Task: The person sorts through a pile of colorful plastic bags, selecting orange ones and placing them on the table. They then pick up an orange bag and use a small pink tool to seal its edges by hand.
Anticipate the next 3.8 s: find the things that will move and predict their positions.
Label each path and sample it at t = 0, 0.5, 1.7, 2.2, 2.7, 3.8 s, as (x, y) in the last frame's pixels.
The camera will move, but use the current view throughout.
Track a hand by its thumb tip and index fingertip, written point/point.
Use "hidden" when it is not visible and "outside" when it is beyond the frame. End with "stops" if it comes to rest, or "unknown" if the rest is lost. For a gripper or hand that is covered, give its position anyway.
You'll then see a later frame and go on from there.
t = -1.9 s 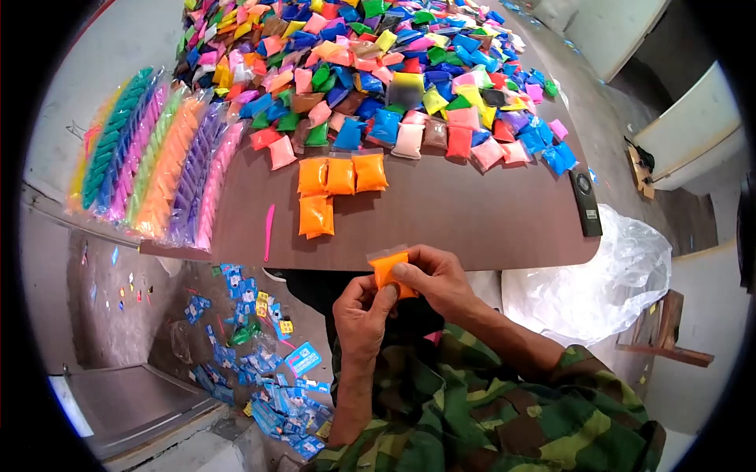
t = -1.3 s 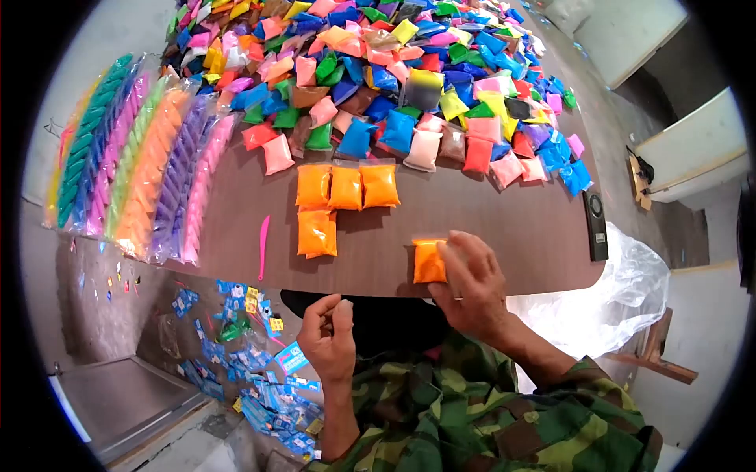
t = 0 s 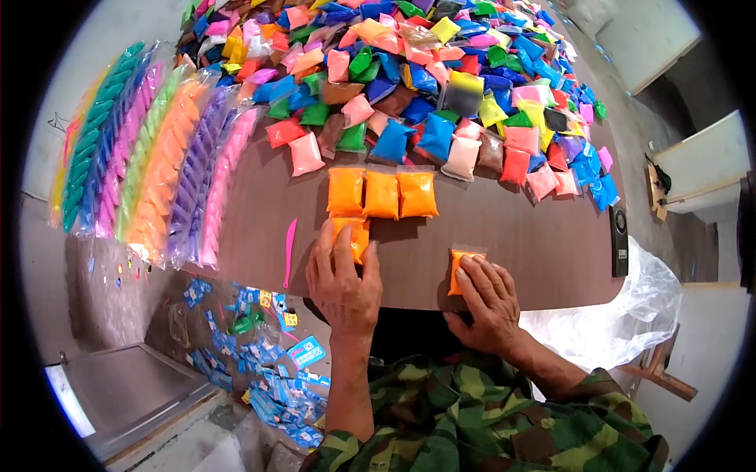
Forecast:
small orange plastic bag: (467, 270) (445, 268) (476, 274) (481, 273) (479, 275) (476, 282)
small pink plastic tool: (288, 251) (288, 251) (436, 264) (466, 247) (450, 256) (444, 276)
left hand: (368, 248)/(346, 226) (348, 256)/(326, 237) (440, 269)/(436, 268) (469, 248)/(464, 245) (453, 261)/(445, 260) (446, 284)/(439, 283)
right hand: (452, 311)/(460, 271) (435, 313)/(437, 268) (477, 310)/(480, 301) (478, 310)/(483, 299) (478, 307)/(484, 296) (482, 296)/(492, 274)

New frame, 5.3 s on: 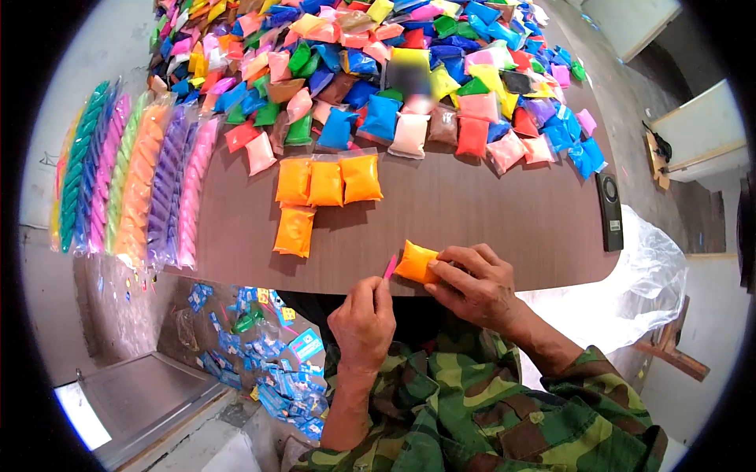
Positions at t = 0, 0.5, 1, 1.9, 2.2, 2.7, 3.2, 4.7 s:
small orange plastic bag: (417, 263) (417, 264) (419, 265) (437, 261) (437, 260) (436, 259) (436, 262) (422, 250)
small pink plastic tool: (386, 276) (382, 265) (376, 254) (411, 252) (444, 259) (445, 271) (386, 266) (422, 254)
left hand: (384, 283)/(377, 284) (378, 271)/(371, 272) (372, 259)/(363, 261) (409, 260)/(404, 254) (437, 267)/(431, 263) (439, 280)/(435, 277) (382, 276)/(375, 272) (418, 262)/(414, 258)
right hand: (433, 286)/(437, 266) (432, 288)/(437, 267) (437, 284)/(440, 265) (457, 250)/(461, 243) (458, 250)/(461, 245) (461, 249)/(463, 242) (464, 258)/(465, 245) (439, 273)/(438, 256)

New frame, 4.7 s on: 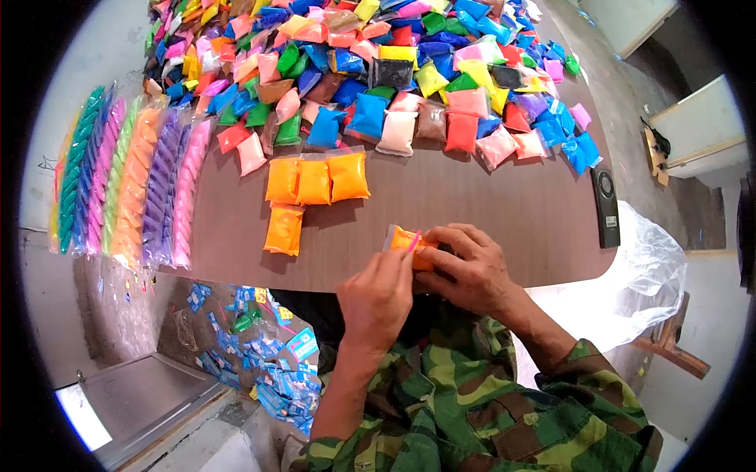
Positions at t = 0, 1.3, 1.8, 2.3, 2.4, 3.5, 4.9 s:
small orange plastic bag: (409, 248) (406, 247) (383, 257) (318, 235) stops
small pink plastic tool: (409, 251) (400, 261) (239, 254) (223, 221) (222, 218) (216, 220) (215, 223)
small orange plastic bag: hidden hidden hidden hidden hidden (245, 80) (391, 188)
left hand: (405, 259)/(401, 255) (394, 266)/(388, 267) (236, 262)/(238, 263) (222, 227)/(219, 226) (221, 226)/(218, 226) (217, 228)/(213, 227) (215, 228)/(213, 227)
right hand: (427, 270)/(425, 253) (422, 276)/(425, 254) (404, 283)/(393, 268) (317, 260)/(316, 246) (311, 258)/(310, 241) (259, 72)/(250, 72) (388, 176)/(377, 187)

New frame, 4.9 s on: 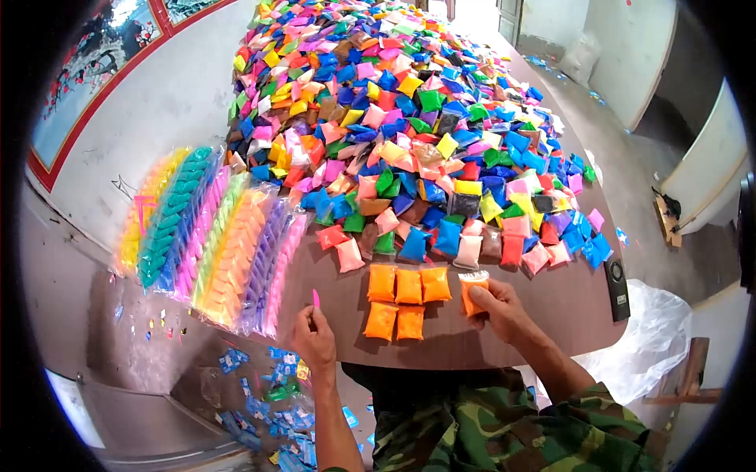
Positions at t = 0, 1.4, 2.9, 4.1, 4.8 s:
small pink plastic tool: (317, 306) (318, 305) (330, 307) (334, 316) (334, 316)
small orange plastic bag: (474, 294) (484, 310) (480, 310) (487, 319) (486, 328)
left hand: (317, 310)/(314, 309) (318, 311)/(315, 309) (331, 312)/(327, 311) (494, 316)/(481, 310) (481, 320)/(474, 324)
right hand: (474, 286)/(462, 293) (484, 309)/(475, 312) (477, 317)/(474, 314) (494, 329)/(482, 323) (497, 333)/(483, 328)

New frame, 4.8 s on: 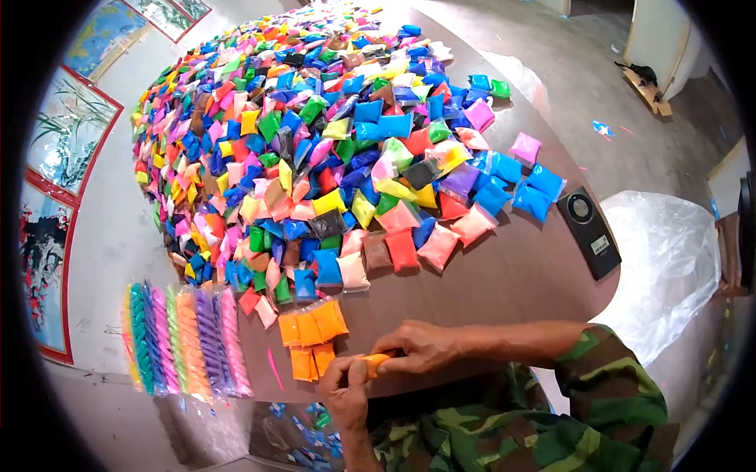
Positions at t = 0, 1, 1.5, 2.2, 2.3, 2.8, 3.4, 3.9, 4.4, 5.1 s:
small orange plastic bag: (374, 363) (362, 352) (370, 345) stops
left hand: (362, 359)/(361, 362) (367, 359)/(363, 352) (379, 360)/(377, 355) (380, 358)/(381, 357) (380, 358)/(380, 356) (377, 359)/(376, 353) (370, 359)/(368, 354) (374, 361)/(368, 351) (376, 361)/(372, 352) (369, 358)/(366, 352)
right hand: (383, 370)/(378, 361) (376, 355)/(367, 348) (378, 351)/(373, 342) (373, 349)/(371, 336) (375, 349)/(373, 336) (376, 352)/(374, 339) (376, 351)/(372, 342) (373, 353)/(375, 344) (374, 349)/(376, 340) (375, 351)/(371, 343)

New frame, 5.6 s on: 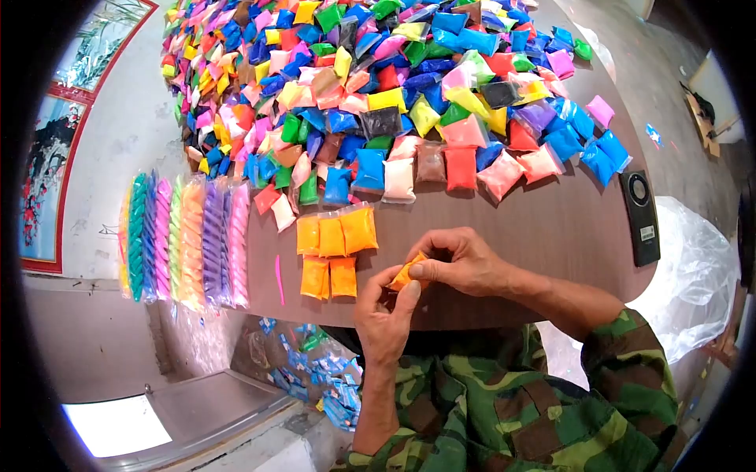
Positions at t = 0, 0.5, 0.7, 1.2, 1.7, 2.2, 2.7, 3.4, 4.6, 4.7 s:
right hand: (414, 271)/(409, 265) (411, 278)/(405, 261) (411, 275)/(403, 260) (412, 268)/(402, 255) (412, 279)/(407, 260) (412, 274)/(407, 265) (413, 280)/(405, 268) (413, 280)/(406, 271) (412, 285)/(404, 269) (414, 287)/(406, 272)

